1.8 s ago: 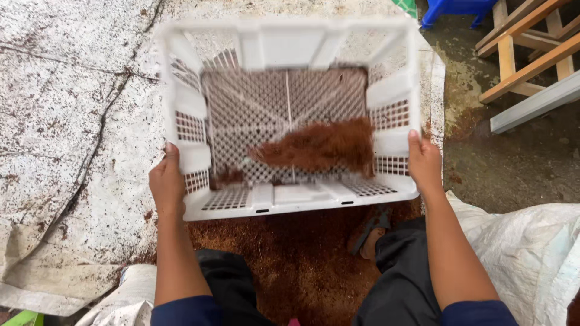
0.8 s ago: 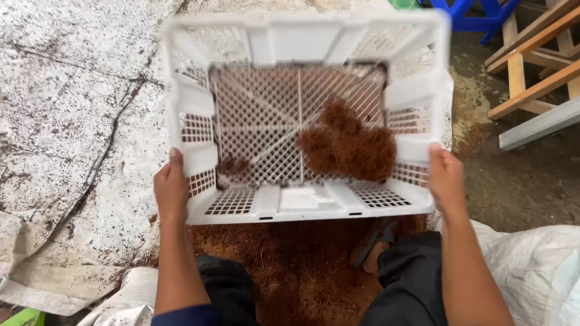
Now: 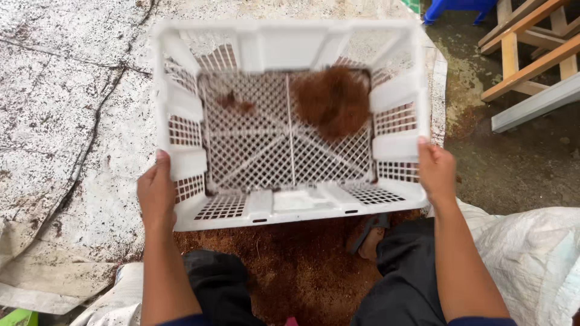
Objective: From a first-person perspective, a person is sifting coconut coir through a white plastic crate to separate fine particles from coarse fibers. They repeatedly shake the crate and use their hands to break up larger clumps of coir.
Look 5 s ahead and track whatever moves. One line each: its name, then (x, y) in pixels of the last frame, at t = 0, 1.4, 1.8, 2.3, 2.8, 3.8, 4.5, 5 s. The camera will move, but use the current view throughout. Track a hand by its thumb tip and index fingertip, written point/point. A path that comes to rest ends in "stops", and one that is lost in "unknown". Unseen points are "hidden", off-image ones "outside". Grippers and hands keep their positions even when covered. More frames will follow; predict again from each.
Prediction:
white plastic crate: (290, 127) (298, 138) (301, 137) stops
wad of coarse coir fibers: (332, 101) (303, 125) (298, 134) (281, 132) (280, 150) (239, 147) (241, 130) (256, 143)
left hand: (163, 161)/(180, 177) (200, 153)/(205, 177) (197, 154)/(200, 176) (198, 153)/(202, 175) (197, 155)/(202, 178) (199, 153)/(205, 174) (198, 154)/(203, 178) (198, 156)/(200, 178)
right hand: (421, 146)/(414, 164) (257, 107)/(266, 102) (289, 95)/(295, 100) (292, 148)/(286, 133) (283, 138)/(288, 109) (226, 198)/(227, 160) (233, 159)/(237, 112) (262, 148)/(253, 129)

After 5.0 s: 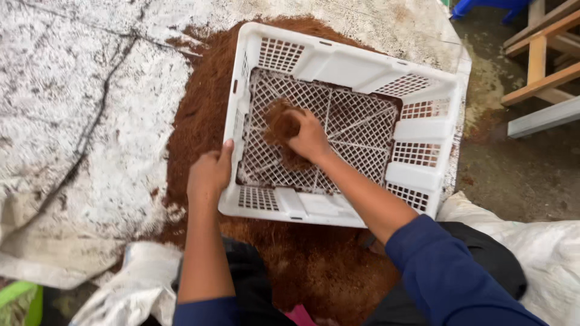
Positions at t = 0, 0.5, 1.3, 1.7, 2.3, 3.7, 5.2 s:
white plastic crate: (335, 129) (324, 145) stops
wad of coarse coir fibers: (285, 131) (441, 132) outside hidden hidden hidden hidden
left hand: (233, 142)/(227, 164) (396, 156)/(393, 162) outside (578, 255)/outside (375, 180)/(364, 147) (299, 154)/(278, 133) outside
right hand: (291, 138)/(283, 116) (434, 129)/(443, 114) outside outside (493, 173)/(432, 131) (367, 157)/(373, 147) (195, 312)/(201, 289)

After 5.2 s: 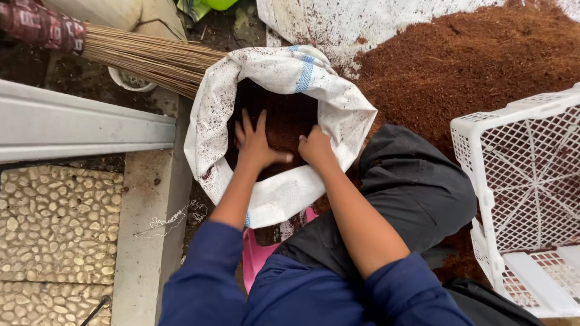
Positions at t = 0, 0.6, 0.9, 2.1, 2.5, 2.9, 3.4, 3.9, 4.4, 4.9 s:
dark brown coir clump: hidden hidden hidden (275, 156) (263, 156) (259, 136) outside outside outside outside
left hand: (294, 164)/(263, 117) (298, 164)/(277, 134) (286, 156)/(273, 133) (284, 190)/(259, 147) (271, 176)/(261, 141) (263, 170)/(250, 127) outside outside outside outside
right hand: (301, 145)/(315, 139) (309, 103)/(328, 99) (313, 99)/(320, 93) (268, 170)/(285, 142) (257, 190)/(270, 148) (266, 169)/(264, 121) outside outside outside outside

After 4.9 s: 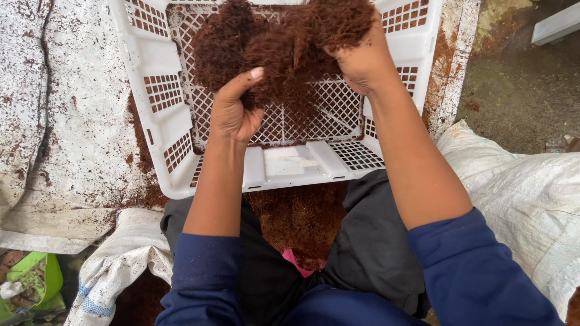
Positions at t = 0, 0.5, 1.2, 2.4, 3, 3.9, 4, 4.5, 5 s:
dark brown coir clump: (276, 53) (255, 61) (230, 57) (223, 60) (257, 58) (239, 71) (239, 72) (237, 68) (230, 56)
left hand: (262, 79)/(260, 75) (261, 75)/(257, 67) (220, 53)/(236, 47) (200, 51)/(227, 41) (251, 56)/(243, 47) (217, 48)/(249, 60) (225, 50)/(248, 62) (225, 55)/(236, 59) (254, 61)/(249, 54)
right hand: (318, 46)/(339, 24) (308, 98)/(319, 15) (333, 36)/(345, 26) (288, 100)/(289, 92) (275, 76)/(278, 64) (305, 45)/(316, 75) (303, 58)/(310, 68) (296, 67)/(309, 63) (304, 56)/(315, 52)

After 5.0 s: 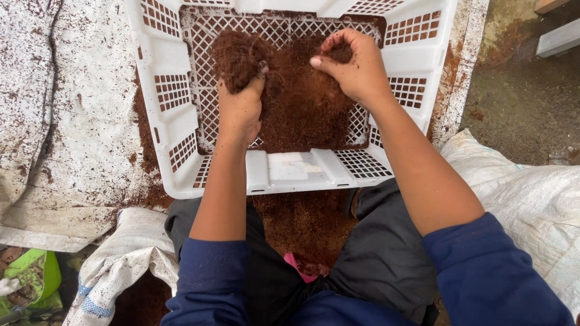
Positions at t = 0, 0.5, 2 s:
left hand: (267, 66)/(262, 59) (272, 72)/(257, 69) (262, 70)/(247, 85)
right hand: (316, 62)/(327, 58) (327, 80)/(319, 63) (297, 93)/(318, 92)

